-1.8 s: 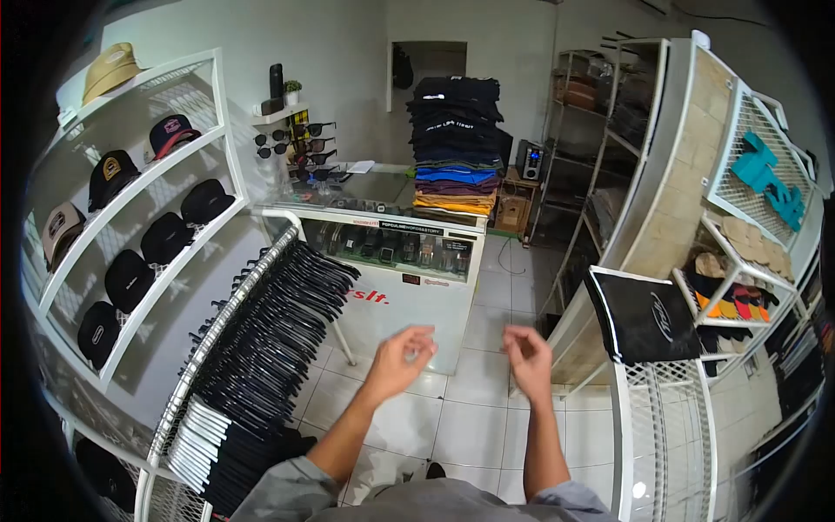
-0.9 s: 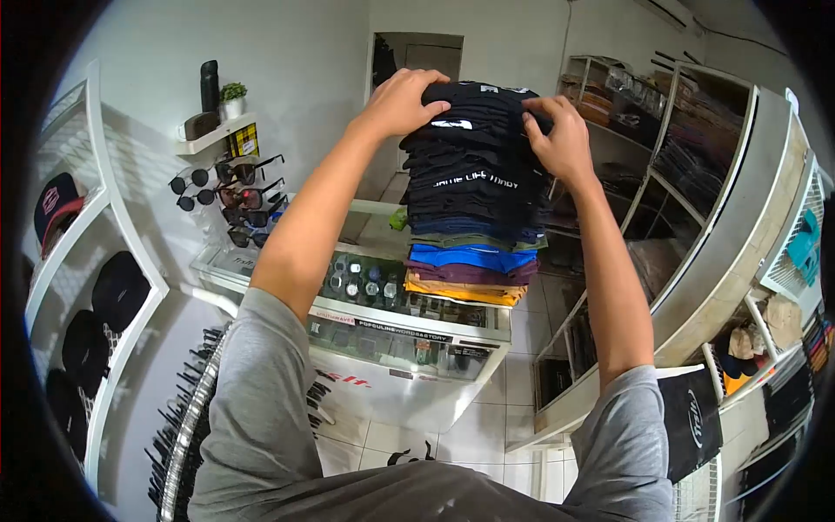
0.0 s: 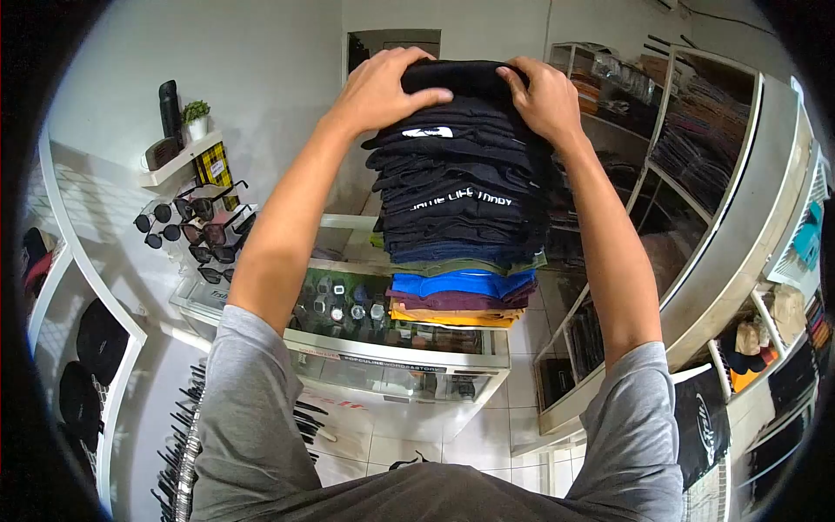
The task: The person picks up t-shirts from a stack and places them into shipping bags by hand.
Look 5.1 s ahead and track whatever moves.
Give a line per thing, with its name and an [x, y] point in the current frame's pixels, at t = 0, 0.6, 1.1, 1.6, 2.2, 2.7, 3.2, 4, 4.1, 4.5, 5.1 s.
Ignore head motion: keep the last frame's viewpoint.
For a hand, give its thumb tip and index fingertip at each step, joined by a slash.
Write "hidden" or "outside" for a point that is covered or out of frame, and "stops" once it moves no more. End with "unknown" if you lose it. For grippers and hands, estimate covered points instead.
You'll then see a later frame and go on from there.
black t-shirt with white skull print: [462, 74] [468, 70] [469, 92] [479, 81] [470, 86] [470, 99] [501, 104] [488, 241] [493, 270] [623, 411] hidden
left hand: [441, 83]/[426, 59] [404, 73]/[412, 51] [417, 118]/[416, 98] [432, 95]/[423, 79] [427, 67]/[418, 38] [406, 111]/[420, 76] [391, 113]/[363, 62] [421, 262]/[413, 227] [433, 294]/[421, 246] [594, 418]/[612, 372] unknown
right hand: [500, 72]/[508, 68] [538, 88]/[521, 63] [535, 133]/[531, 102] [539, 82]/[545, 62] [529, 109]/[531, 74] [538, 121]/[531, 92] [619, 147]/[637, 97] [560, 264]/[556, 246] [571, 291]/[577, 251] [658, 451]/[683, 414] unknown

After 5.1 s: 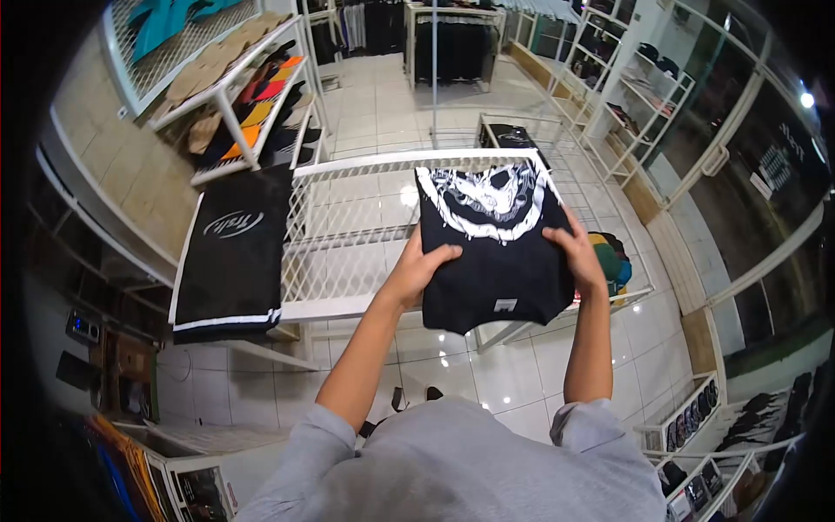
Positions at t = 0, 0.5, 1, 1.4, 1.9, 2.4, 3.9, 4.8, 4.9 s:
black t-shirt with white skull print: [496, 243] [520, 217] [512, 212] [512, 212] [512, 212] [512, 212] [539, 213] [555, 236] [549, 244]
black plastic shipping bag with logo: [235, 253] [235, 253] [235, 253] [228, 257] [295, 237] [388, 231] [409, 231] [392, 240] [388, 242]
left hand: [459, 250]/[451, 216] [457, 273]/[451, 244] [242, 289]/[241, 283] [250, 297]/[246, 291] [285, 276]/[284, 262] [367, 283]/[371, 268] [557, 252]/[559, 239] [387, 281]/[375, 283] [395, 295]/[383, 284]
right hand: [546, 232]/[547, 204] [568, 230]/[587, 212] [290, 254]/[295, 244] [267, 255]/[277, 229] [339, 196]/[350, 172] [531, 222]/[552, 211] [552, 269]/[573, 226] [619, 281]/[631, 260] [621, 292]/[634, 271]

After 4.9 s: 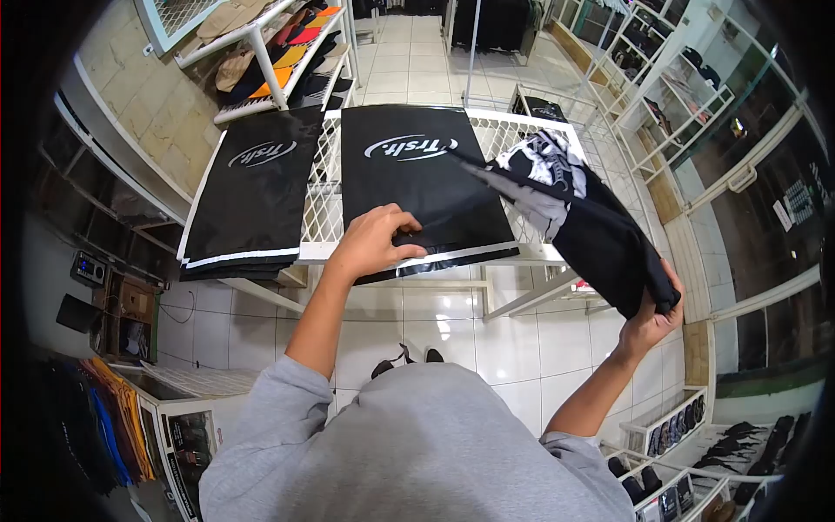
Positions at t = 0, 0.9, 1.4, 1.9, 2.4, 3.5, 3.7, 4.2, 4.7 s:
black t-shirt with white skull print: [584, 217] [518, 285] [502, 254] [482, 250] [454, 248] [435, 227] [414, 253] [404, 254] [422, 275]
black plastic shipping bag with logo: [420, 191] [427, 178] [411, 171] [410, 175] [404, 183] [393, 182] [393, 184] [390, 192] [411, 197]
left hand: [420, 245]/[408, 233] [433, 192]/[434, 193] [422, 198]/[416, 194] [426, 203]/[418, 199] [389, 272]/[377, 274] [392, 275]/[401, 280] [391, 285]/[399, 280] [394, 286]/[396, 287] [364, 280]/[358, 261]
right hand: [647, 277]/[661, 260] [600, 320]/[602, 304] [571, 288]/[583, 268] [521, 290]/[520, 260] [494, 289]/[500, 269] [414, 267]/[409, 238] [433, 271]/[414, 252] [436, 253]/[427, 227] [509, 248]/[512, 247]

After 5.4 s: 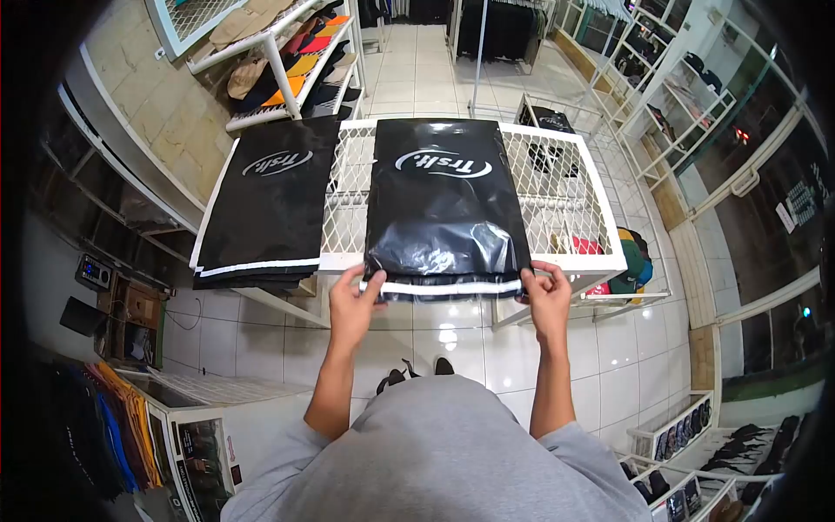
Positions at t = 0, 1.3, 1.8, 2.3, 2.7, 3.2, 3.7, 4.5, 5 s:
black plastic shipping bag with logo: [444, 209] [454, 296] [611, 355] [672, 371] [712, 319] [712, 281] [712, 232] [655, 170] [596, 140]
left hand: [383, 272]/[375, 266] [389, 298]/[398, 291] [605, 348]/[599, 326] [685, 348]/[683, 340] [716, 298]/[714, 293] [714, 265]/[711, 264] [714, 227]/[708, 222] [656, 167]/[647, 157] [594, 135]/[586, 126]
right hand: [523, 270]/[531, 261] [510, 302]/[509, 293] [650, 367]/[651, 352] [696, 383]/[697, 373] [733, 328]/[733, 322] [729, 284]/[727, 279] [724, 223]/[721, 219] [667, 156]/[663, 155] [608, 138]/[605, 136]

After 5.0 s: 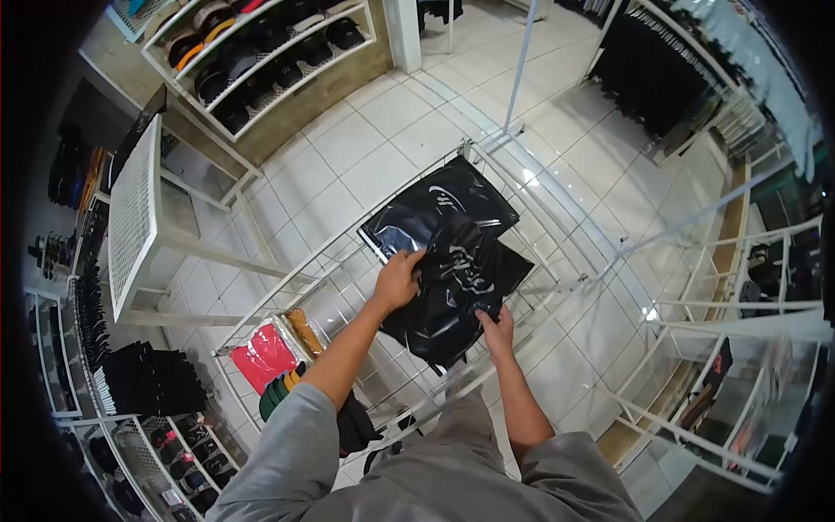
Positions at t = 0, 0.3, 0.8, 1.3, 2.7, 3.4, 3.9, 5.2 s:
black plastic shipping bag with logo: [457, 290] [448, 225] [439, 228] [438, 225] [432, 230] stops
left hand: [417, 275]/[424, 250] [419, 207]/[425, 178] [421, 232]/[413, 211] [421, 225]/[412, 202] [429, 259]/[411, 242] [311, 508]/[301, 501] outside [112, 397]/[112, 392]
right hand: [477, 311]/[481, 303] [469, 254]/[474, 251] [484, 236]/[486, 245] [484, 234]/[486, 240] [462, 225]/[480, 204] [321, 464]/[310, 452] [261, 518]/[254, 513] [102, 374]/[101, 369]

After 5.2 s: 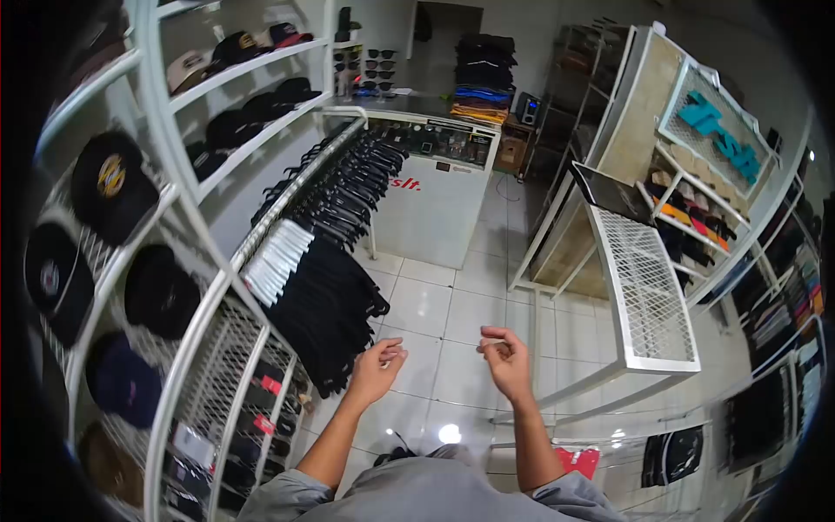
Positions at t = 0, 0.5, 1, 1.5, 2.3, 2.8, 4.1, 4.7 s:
black t-shirt with grey lettering: [487, 40] [487, 40] [487, 40] [487, 38] [485, 47] [483, 62] [615, 178] [669, 284]
left hand: [404, 356]/[399, 343] [468, 193]/[464, 185] [484, 92]/[481, 86] [475, 44]/[474, 36] [456, 50]/[462, 52] [464, 70]/[466, 69] [574, 207]/[585, 211] [719, 279]/[734, 264]
right hand: [483, 341]/[484, 330] [517, 204]/[516, 200] [513, 97]/[512, 95] [501, 50]/[503, 45] [508, 65]/[517, 64] [506, 81]/[505, 80] [624, 194]/[631, 193] [655, 344]/[655, 360]

